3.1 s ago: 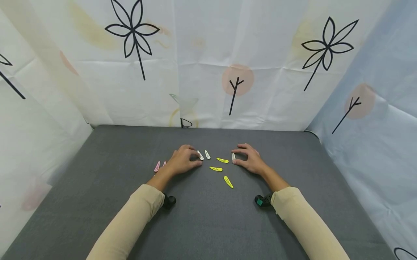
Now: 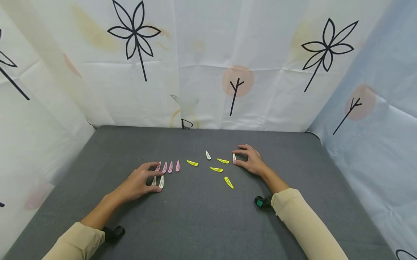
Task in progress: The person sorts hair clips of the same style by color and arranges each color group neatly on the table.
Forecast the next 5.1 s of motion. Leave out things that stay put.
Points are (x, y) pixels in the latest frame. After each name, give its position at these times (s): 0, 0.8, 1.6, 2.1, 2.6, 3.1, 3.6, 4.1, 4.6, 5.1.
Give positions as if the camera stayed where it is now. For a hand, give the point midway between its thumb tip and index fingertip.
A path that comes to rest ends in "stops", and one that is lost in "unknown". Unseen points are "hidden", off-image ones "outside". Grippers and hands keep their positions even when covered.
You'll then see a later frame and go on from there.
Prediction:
white hair clip: (208, 155) (208, 155) (208, 155) (209, 155) (208, 155) (202, 156) (187, 160) (170, 179) stops
left hand: (160, 184) (164, 176) (203, 157) (208, 155) (208, 155) (203, 155) (187, 163) (170, 180) (168, 183) (168, 184)

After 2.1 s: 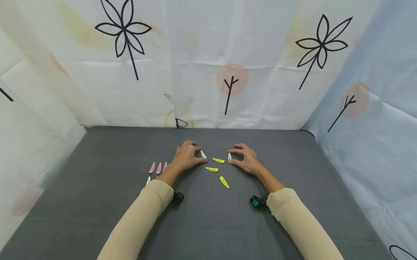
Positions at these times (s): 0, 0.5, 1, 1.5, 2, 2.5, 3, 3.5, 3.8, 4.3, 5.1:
white hair clip: (203, 155) (203, 155) (197, 156) (181, 160) (164, 180) (163, 183) stops
white hair clip: (229, 157) (229, 157) (229, 157) (229, 157) (229, 157) (229, 157) (229, 157) (229, 157) (217, 157) (183, 177) (170, 183)
left hand: (203, 155) (203, 155) (197, 155) (181, 163) (164, 181) (162, 184) stops

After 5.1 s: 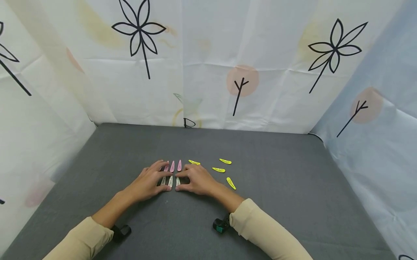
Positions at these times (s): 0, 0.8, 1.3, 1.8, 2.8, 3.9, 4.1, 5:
right hand: (173, 184) (173, 183) (179, 183) (214, 178) (232, 182) (228, 189) (226, 190) (232, 186)

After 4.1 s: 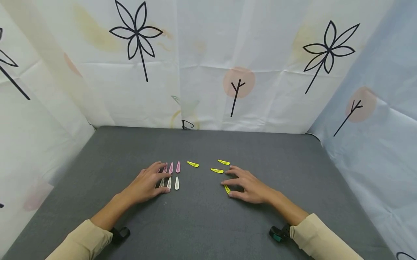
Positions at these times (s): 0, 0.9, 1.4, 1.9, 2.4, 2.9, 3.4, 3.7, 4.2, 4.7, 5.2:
yellow hair clip: (194, 164) (194, 164) (194, 164) (194, 164) (194, 164) (194, 164) (193, 164) (194, 164) (191, 175) (189, 182) (189, 183)
left hand: (168, 185) (168, 185) (168, 184) (169, 184) (178, 176) (190, 169) (194, 165) (194, 166) (192, 177) (189, 185) (190, 186)

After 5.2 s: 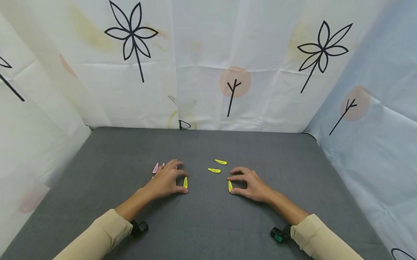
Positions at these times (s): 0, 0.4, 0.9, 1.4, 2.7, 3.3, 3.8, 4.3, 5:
yellow hair clip: (214, 170) (214, 170) (214, 170) (215, 170) (209, 175) (193, 181) stops
left hand: (186, 186) (190, 182) (206, 180) (211, 176) (209, 176) (193, 184) (193, 184) (194, 183) (216, 171)

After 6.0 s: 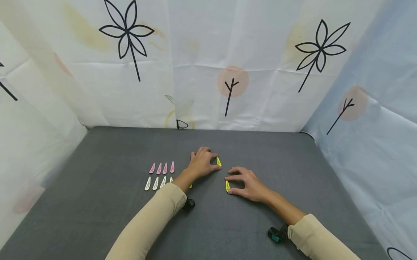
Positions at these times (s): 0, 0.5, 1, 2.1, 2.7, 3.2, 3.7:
yellow hair clip: (218, 162) (214, 168) (199, 178) (196, 183) stops
yellow hair clip: (227, 186) (227, 186) (227, 186) (224, 184) (208, 182) (203, 182) hidden
left hand: (219, 162) (214, 169) (199, 179) (196, 185) (197, 184) unknown
right hand: (226, 187) (226, 187) (226, 187) (222, 185) (206, 183) (201, 182) unknown

